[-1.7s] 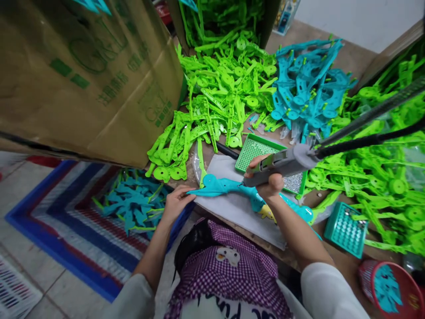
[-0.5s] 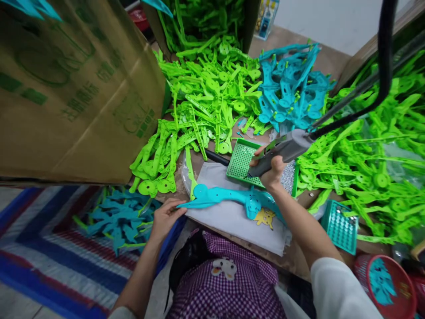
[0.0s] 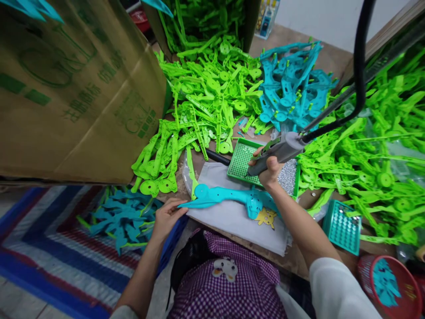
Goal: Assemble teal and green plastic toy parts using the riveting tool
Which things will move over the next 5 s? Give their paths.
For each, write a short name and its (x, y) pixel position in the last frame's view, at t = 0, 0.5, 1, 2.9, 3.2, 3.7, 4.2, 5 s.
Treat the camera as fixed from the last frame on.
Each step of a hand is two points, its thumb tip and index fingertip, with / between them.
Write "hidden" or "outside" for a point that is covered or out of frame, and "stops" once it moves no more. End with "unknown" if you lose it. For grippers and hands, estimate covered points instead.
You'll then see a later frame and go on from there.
grey electric screwdriver: (278, 152) (307, 157) (287, 124) (227, 180) (250, 181) (327, 178) (339, 181) (302, 128)
left hand: (187, 208)/(187, 201) (188, 208)/(187, 202) (187, 208)/(187, 201) (187, 208)/(186, 201) (187, 207)/(186, 201) (185, 209)/(184, 202) (189, 213)/(183, 202) (240, 206)/(242, 192)
right hand: (270, 157)/(257, 155) (298, 168)/(269, 157) (281, 122)/(270, 128) (206, 199)/(211, 188) (230, 192)/(223, 183) (313, 184)/(302, 175) (321, 180)/(301, 173) (295, 130)/(281, 134)

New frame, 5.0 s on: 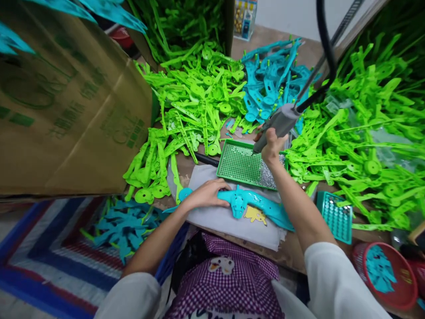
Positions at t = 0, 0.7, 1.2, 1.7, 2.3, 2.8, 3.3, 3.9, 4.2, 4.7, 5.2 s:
grey electric screwdriver: (278, 126) (292, 126) (279, 180) (303, 164) (312, 181) (318, 195) (326, 203) (324, 206) (318, 204) (333, 201) (328, 189)
right hand: (271, 128)/(261, 133) (290, 132)/(271, 131) (278, 193)/(253, 176) (307, 183)/(277, 172) (314, 200)/(286, 186) (311, 202)/(285, 188) (316, 209)/(291, 193) (311, 211)/(288, 190) (305, 212)/(284, 197) (312, 200)/(299, 186) (296, 192)/(291, 188)

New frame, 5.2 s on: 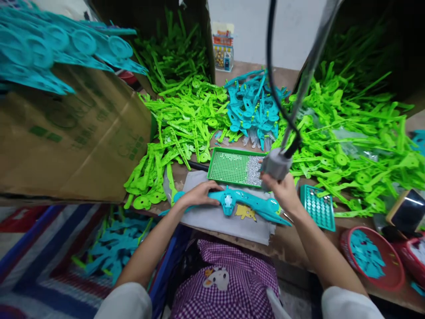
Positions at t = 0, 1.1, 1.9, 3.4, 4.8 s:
grey electric screwdriver: (276, 166) (195, 140) (192, 136) (187, 130) (187, 130)
teal toy bow with green limbs: (228, 201) (235, 200) (235, 200) (237, 197) (226, 205)
thin metal punch: hidden (298, 214) (297, 217) (299, 217) (311, 195)
left hand: (221, 205)/(225, 192) (214, 153)/(187, 143) (213, 152)/(190, 146) (263, 187)/(263, 180) (254, 223)/(265, 205)
right hand: (263, 177)/(263, 177) (302, 212)/(292, 210) (303, 221)/(311, 210) (289, 216)/(286, 232) (302, 200)/(294, 203)

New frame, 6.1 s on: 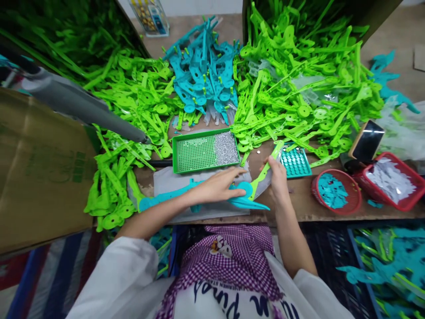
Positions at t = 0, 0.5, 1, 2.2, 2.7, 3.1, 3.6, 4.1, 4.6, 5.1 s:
teal toy bow with green limbs: (195, 195) (193, 197) (192, 193) (202, 186) (202, 182) (202, 186) stops
thin metal punch: hidden hidden hidden (278, 180) (267, 179) stops
small white plastic piece: hidden hidden hidden hidden hidden hidden (404, 182) (377, 169) (225, 178) (225, 175)
left hand: (244, 197)/(244, 188) (243, 200)/(240, 197) (239, 195)/(236, 191) (205, 188)/(204, 178) (206, 189)/(205, 177) (206, 189)/(205, 178) (205, 189)/(205, 178) (198, 196)/(198, 175) (188, 193)/(189, 182) (189, 193)/(189, 183)
right hand: (270, 156)/(265, 163) (268, 157)/(265, 162) (265, 160)/(264, 164) (297, 192)/(296, 188) (385, 183)/(386, 187) (398, 182)/(404, 182) (401, 187)/(407, 184) (364, 172)/(368, 164) (224, 182)/(226, 181) (224, 175)/(225, 173)

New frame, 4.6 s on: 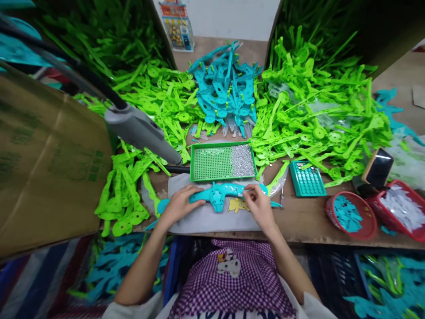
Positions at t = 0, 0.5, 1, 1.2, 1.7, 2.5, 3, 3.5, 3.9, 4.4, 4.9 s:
teal toy bow with green limbs: (217, 196) (216, 197) (216, 197) (215, 198) (215, 199) (218, 210) (217, 211) (219, 201) (213, 209) (229, 204) (231, 199)
left hand: (205, 201)/(205, 190) (205, 202)/(206, 191) (205, 201)/(205, 191) (202, 204)/(203, 191) (157, 213)/(147, 205) (140, 217)/(152, 204) (138, 224)/(151, 219) (134, 212)/(147, 212) (117, 214)/(131, 213) (144, 199)/(154, 202) (192, 220)/(177, 205)
right hand: (246, 195)/(247, 194) (243, 187)/(244, 185) (240, 188)/(236, 186) (239, 194)/(238, 186) (190, 218)/(186, 221) (180, 222)/(168, 245) (173, 229)/(182, 237) (245, 219)/(244, 213) (288, 186)/(293, 179) (308, 171)/(306, 177) (321, 173)/(309, 177)

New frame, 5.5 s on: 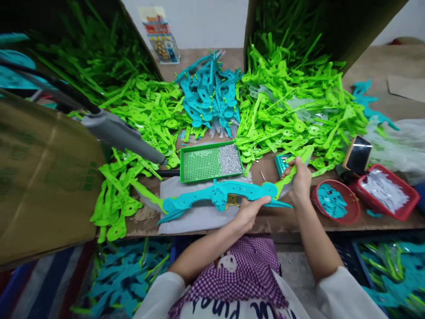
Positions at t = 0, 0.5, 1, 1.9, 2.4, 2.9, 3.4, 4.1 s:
teal toy bow with green limbs: (219, 195) (217, 206) (211, 203) (203, 210) stops
small black-handled hammer: (170, 173) (170, 173) (170, 173) (170, 173) (164, 167) (93, 179) (173, 208) (228, 206)
left hand: (269, 199)/(261, 196) (257, 225)/(258, 213) (196, 216)/(199, 201) (180, 211)/(184, 199) (160, 173)/(166, 165) (99, 180)/(77, 175) (174, 222)/(176, 217) (178, 200)/(179, 186)
right hand: (297, 158)/(289, 164) (296, 167)/(296, 168) (292, 180)/(291, 177) (211, 205)/(210, 203) (186, 221)/(187, 225) (137, 202)/(138, 213) (151, 203)/(155, 209) (234, 222)/(232, 210)

